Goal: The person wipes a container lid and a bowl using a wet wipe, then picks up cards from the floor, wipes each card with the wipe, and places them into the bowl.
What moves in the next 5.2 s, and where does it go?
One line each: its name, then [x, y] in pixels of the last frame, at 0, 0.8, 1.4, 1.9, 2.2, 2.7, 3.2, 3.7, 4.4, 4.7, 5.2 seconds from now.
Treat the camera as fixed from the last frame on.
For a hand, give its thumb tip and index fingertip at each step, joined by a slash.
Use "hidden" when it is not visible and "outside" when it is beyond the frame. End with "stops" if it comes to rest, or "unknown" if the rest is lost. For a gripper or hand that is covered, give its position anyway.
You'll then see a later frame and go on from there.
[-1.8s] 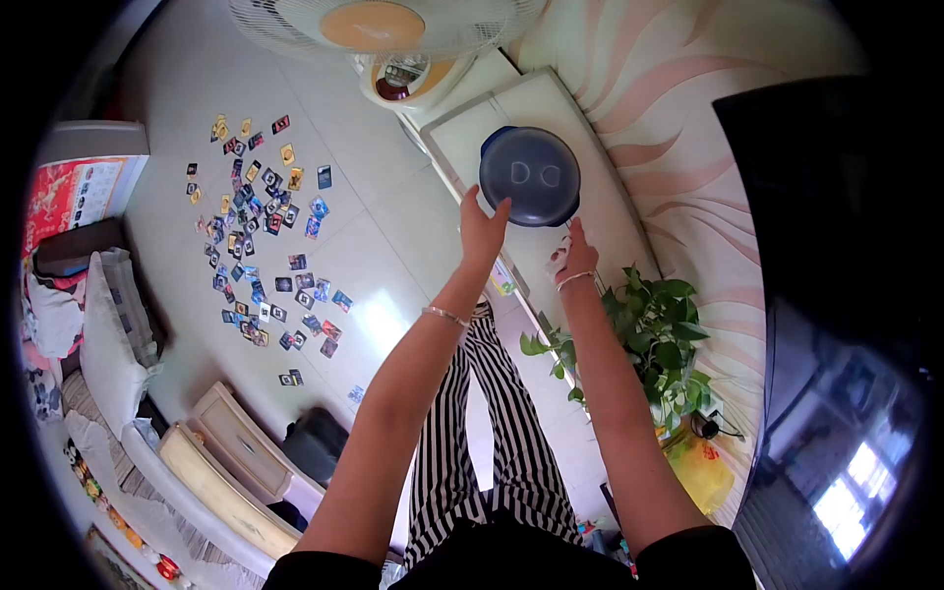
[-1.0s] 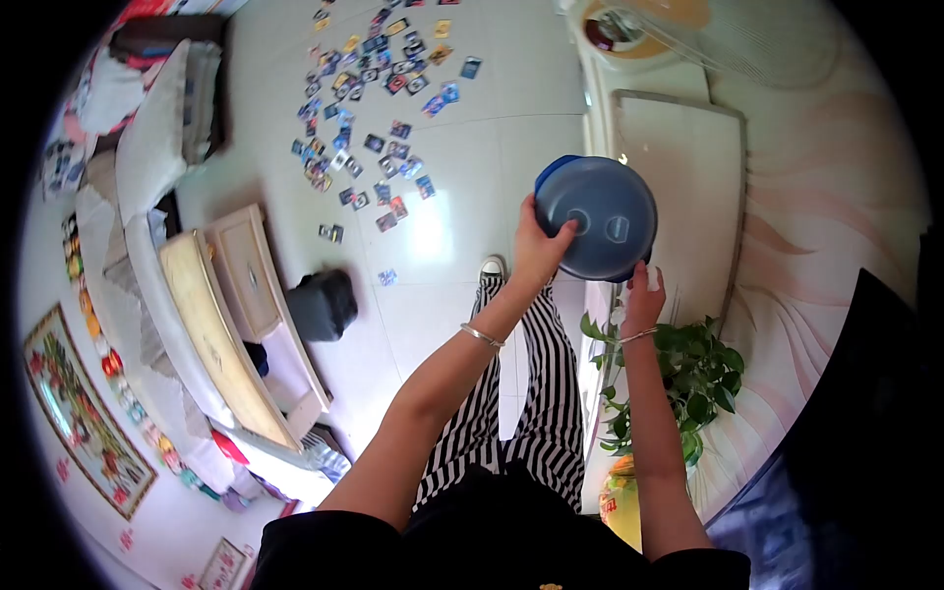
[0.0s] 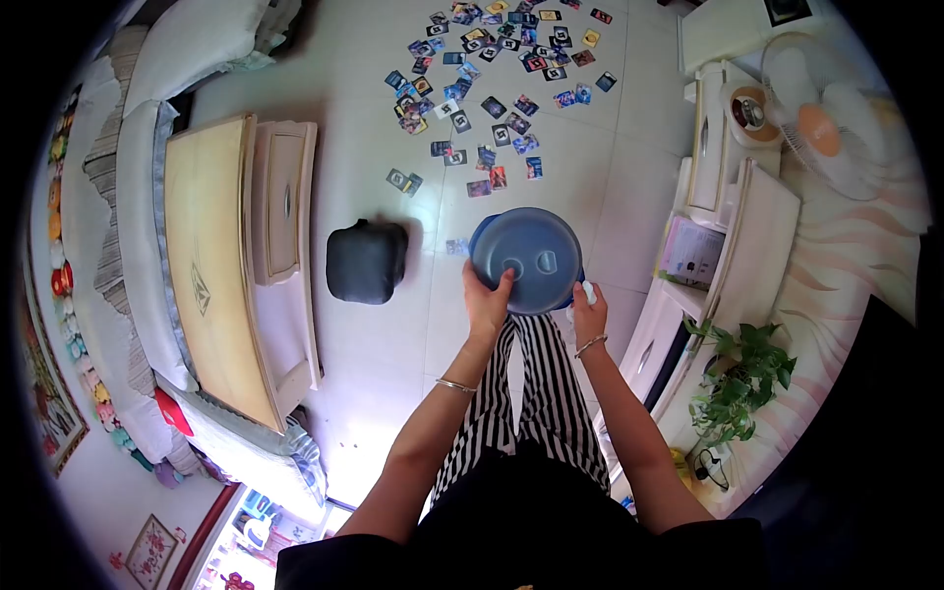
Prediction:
blue plastic bowl: [525, 261] [541, 210] stops
translucent round lid: [528, 261] [541, 207] stops
white wet wipe: [588, 292] [571, 231] [573, 225] [456, 226] [398, 236] [396, 257] [418, 287] [445, 310] [475, 259] [464, 254] [460, 239]
black cushioned stool: [366, 261] [366, 261] [366, 261] [366, 261] [366, 261] [366, 261] [384, 279] [417, 302] stops
left hand: [510, 270]/[470, 258] [534, 207]/[514, 199] [532, 211]/[516, 196] [437, 229]/[428, 221] [381, 247]/[371, 242] [338, 249]/[332, 251] [353, 269]/[345, 274] [395, 303]/[387, 296] [423, 288]/[416, 280] [424, 268]/[422, 260] [389, 272]/[381, 279]
right hand: [577, 283]/[574, 287] [565, 225]/[564, 228] [568, 221]/[566, 226] [445, 222]/[446, 226] [388, 234]/[389, 238] [383, 254]/[397, 259] [402, 282]/[418, 289] [431, 307]/[439, 315] [466, 259]/[466, 263] [456, 254]/[464, 255] [460, 246]/[459, 241]

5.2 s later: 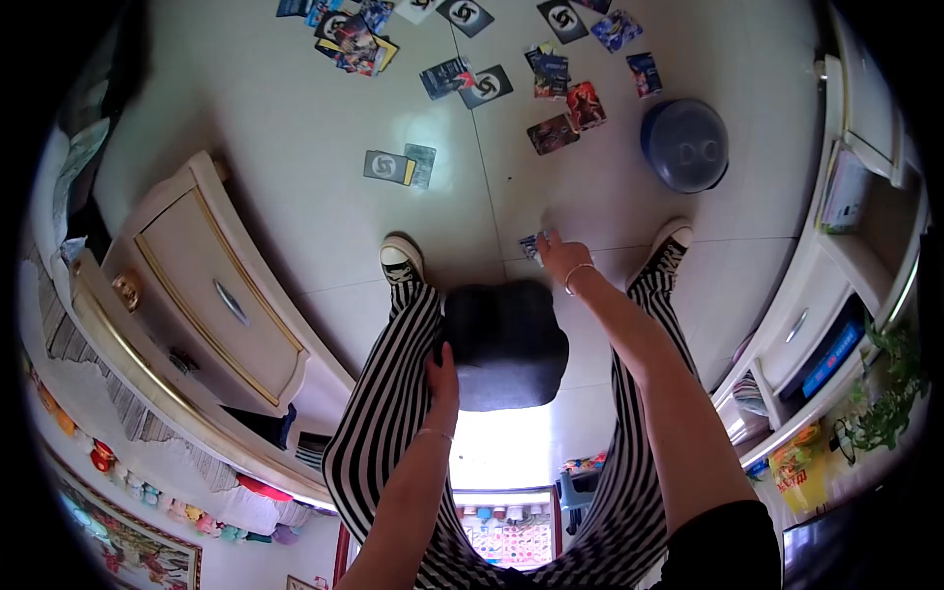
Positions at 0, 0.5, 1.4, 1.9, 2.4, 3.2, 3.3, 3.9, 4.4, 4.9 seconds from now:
blue plastic bowl: [683, 145] [683, 145] [683, 145] [683, 145] [683, 145] [683, 145] [683, 145] [677, 141] [696, 111] [688, 12]
translucent round lid: [689, 147] [689, 147] [689, 147] [689, 147] [689, 147] [689, 147] [689, 147] [683, 148] [700, 112] [695, 11]
white wet wipe: [547, 240] [548, 244] [622, 298] [665, 313] [730, 247] [707, 208] [723, 208] [711, 126] [736, 95] [711, 115]
black cushioned stool: [503, 347] [503, 347] [563, 333] [598, 326] [688, 286] [701, 266] stops
light blue trading card: [531, 246] [535, 245] [500, 140] stops
left hand: [447, 344]/[435, 346] [446, 347]/[465, 349] [552, 352]/[511, 325] [587, 351]/[545, 343] [689, 310]/[639, 287] [672, 313]/[656, 272] [683, 311]/[670, 274] [663, 188]/[625, 184] [710, 130]/[670, 120] [700, 19]/[665, 14]
right hand: [552, 255]/[547, 243] [557, 247]/[554, 236] [620, 307]/[626, 298] [656, 311]/[664, 313] [728, 243]/[729, 244] [698, 195]/[690, 198] [720, 196]/[712, 197] [707, 124]/[712, 119] [726, 94]/[730, 96] unknown

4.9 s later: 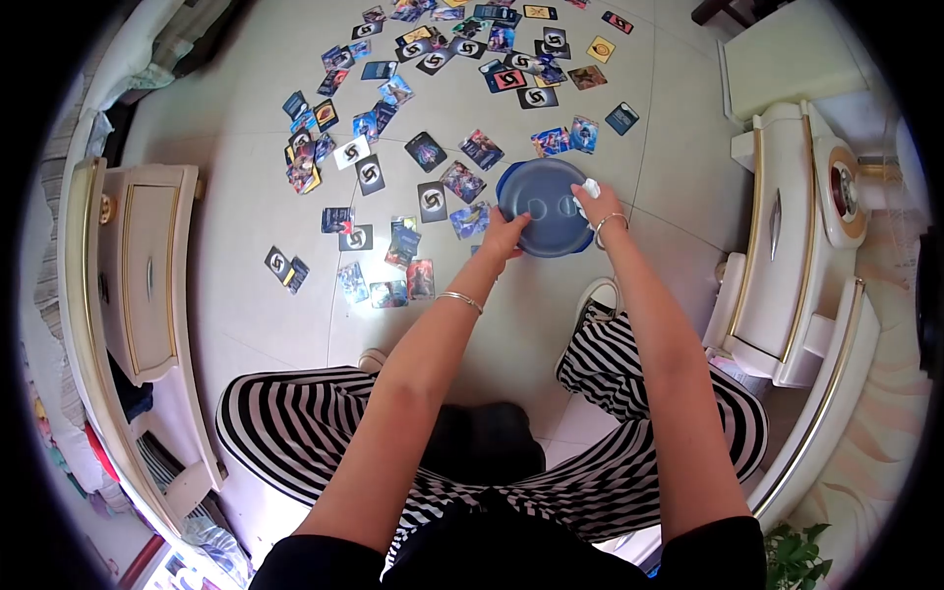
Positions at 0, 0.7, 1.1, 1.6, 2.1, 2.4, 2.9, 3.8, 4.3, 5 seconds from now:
white wet wipe: [524, 309] [478, 331] [428, 410] [526, 415] [555, 404] [489, 380] [511, 323] [573, 293] [551, 197] [569, 210]
black cushioned stool: [484, 444] [484, 444] [460, 457] [485, 453] [535, 440] [533, 442] hidden hidden [534, 431] [534, 431]
left hand: [528, 213]/[509, 208] [463, 405]/[453, 402] [436, 455]/[423, 447] [435, 482]/[422, 437] [500, 487]/[477, 449] [498, 478]/[499, 430] [560, 372]/[538, 332] [570, 294]/[573, 277] [550, 201]/[556, 204] [548, 232]/[541, 214]

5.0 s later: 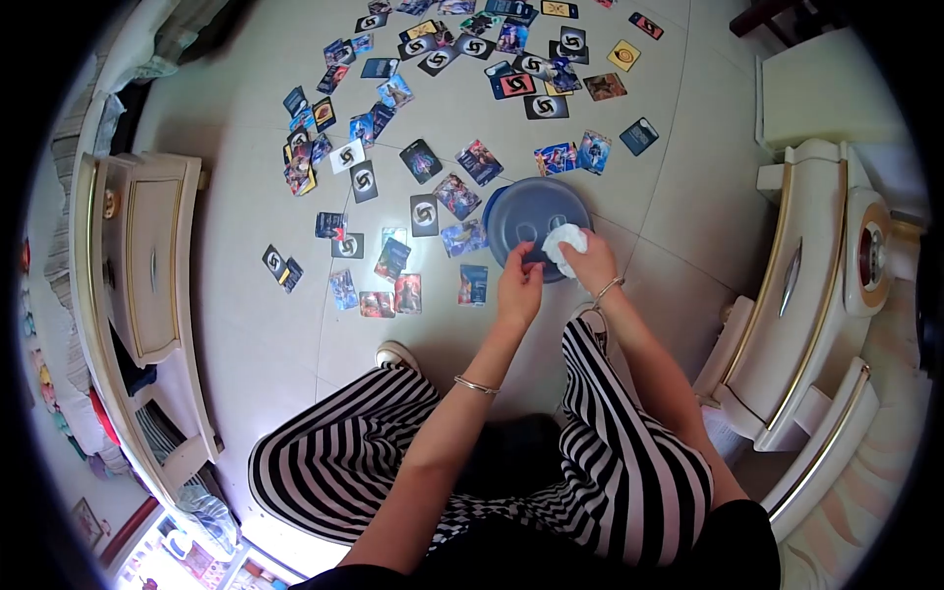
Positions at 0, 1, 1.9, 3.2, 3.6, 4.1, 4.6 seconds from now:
blue plastic bowl: [535, 229] [538, 229] [534, 229] [463, 569] stops
translucent round lid: [538, 227] [543, 226] [554, 222] [404, 516] [400, 517] [331, 489] [362, 502]
white wet wipe: [562, 243] [537, 236] [560, 224] [403, 536] [286, 547] [369, 565] outside
left hand: [535, 267]/[531, 246] [482, 232]/[478, 221] [488, 219]/[496, 221] outside/[346, 548] outside/[347, 524] [298, 574]/[276, 502] [312, 581]/[300, 517]
right hand: [562, 244]/[568, 233] [538, 238]/[560, 228] [561, 225]/[580, 219] [389, 541]/[407, 540] [285, 546]/[271, 548] [385, 560]/[371, 577] outside

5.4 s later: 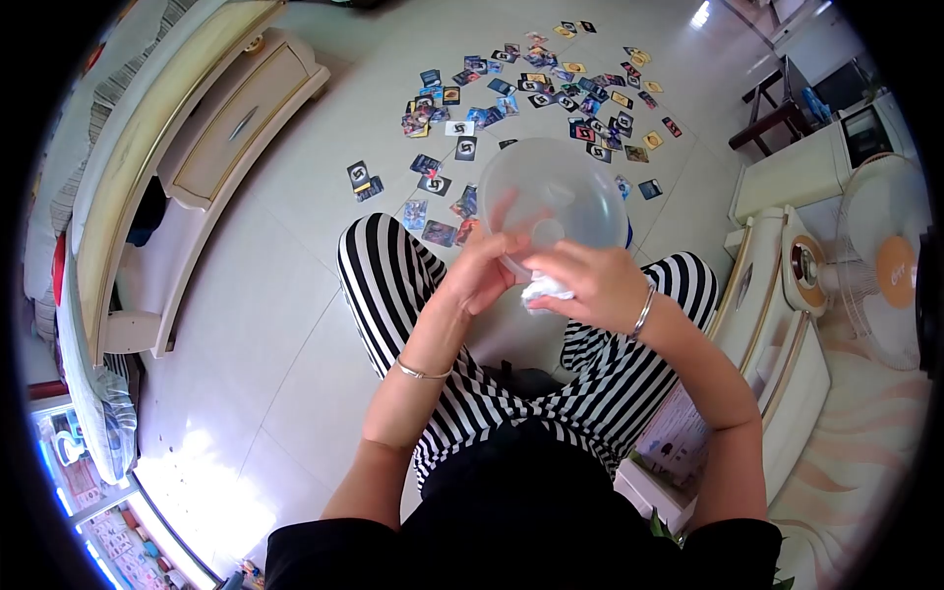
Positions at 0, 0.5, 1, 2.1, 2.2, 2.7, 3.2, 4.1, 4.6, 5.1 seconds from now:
blue plastic bowl: [608, 233] [608, 233] [608, 233] [608, 233] [608, 233] [608, 233] [608, 233] [608, 233] [608, 233] [614, 200]
translucent round lid: [553, 211] [564, 234] [560, 227] [599, 203] [608, 204] [781, 307] [791, 422] [795, 419] hidden hidden
white wet wipe: [544, 291] [563, 179] [522, 236] [626, 268] [640, 279] [740, 378] [739, 459] [757, 427] [703, 263] [619, 250]
left hand: [518, 235]/[519, 190] [534, 282]/[537, 207] [532, 284]/[524, 208] [562, 252]/[519, 187] [553, 220]/[516, 183] [762, 275]/[758, 234] [797, 384]/[800, 371] [804, 385]/[806, 363] [615, 209]/[607, 208] [575, 235]/[570, 240]
right hand: [548, 288]/[548, 271] [581, 179]/[574, 170] [538, 238]/[534, 222] [638, 221]/[631, 217] [656, 231]/[649, 226] [773, 352]/[757, 344] [763, 452]/[760, 448] [777, 424]/[777, 414] [716, 248]/[704, 250] [626, 239]/[622, 238]

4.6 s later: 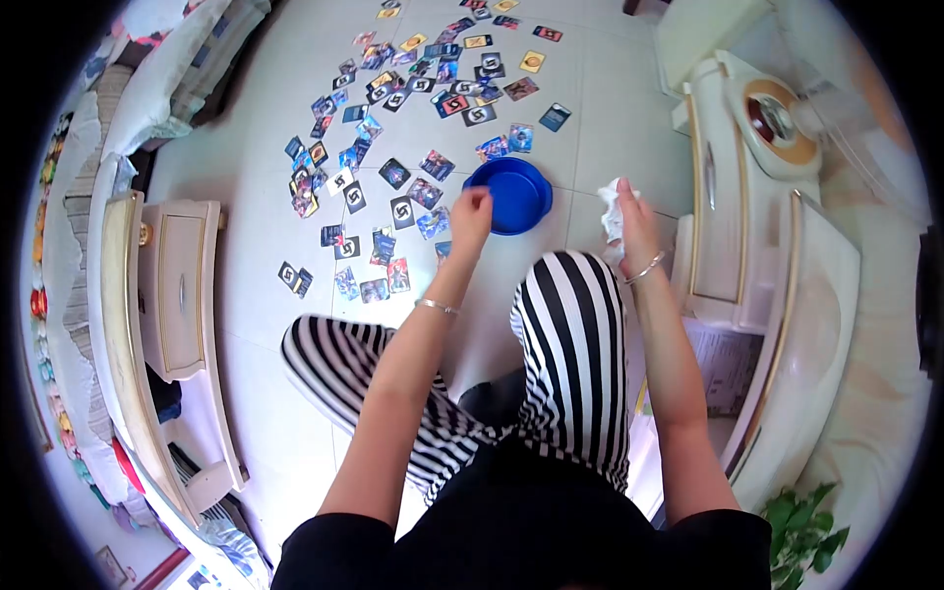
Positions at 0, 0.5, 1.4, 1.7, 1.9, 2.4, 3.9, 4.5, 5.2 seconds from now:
blue plastic bowl: [509, 196] [507, 201] [429, 229] [412, 244] [416, 246] [398, 245] [349, 338] [393, 252] [476, 193]
white wet wipe: [612, 214] [533, 223] [338, 263] [418, 199] [392, 304] [372, 362] [363, 303] [392, 268] [532, 175]
left hand: [491, 195]/[487, 195] [491, 221]/[492, 227] [409, 312]/[405, 279] [394, 320]/[375, 295] [404, 325]/[392, 292] [387, 315]/[390, 293] [354, 355]/[361, 338] [379, 320]/[381, 302] [467, 223]/[456, 217]
right hand: [620, 186]/[608, 195] [534, 206]/[532, 205] [354, 262]/[347, 260] [449, 233]/[436, 223] [397, 314]/[388, 305] [374, 370]/[364, 354] [317, 294]/[318, 287] [363, 251]/[357, 240] [499, 166]/[512, 172]

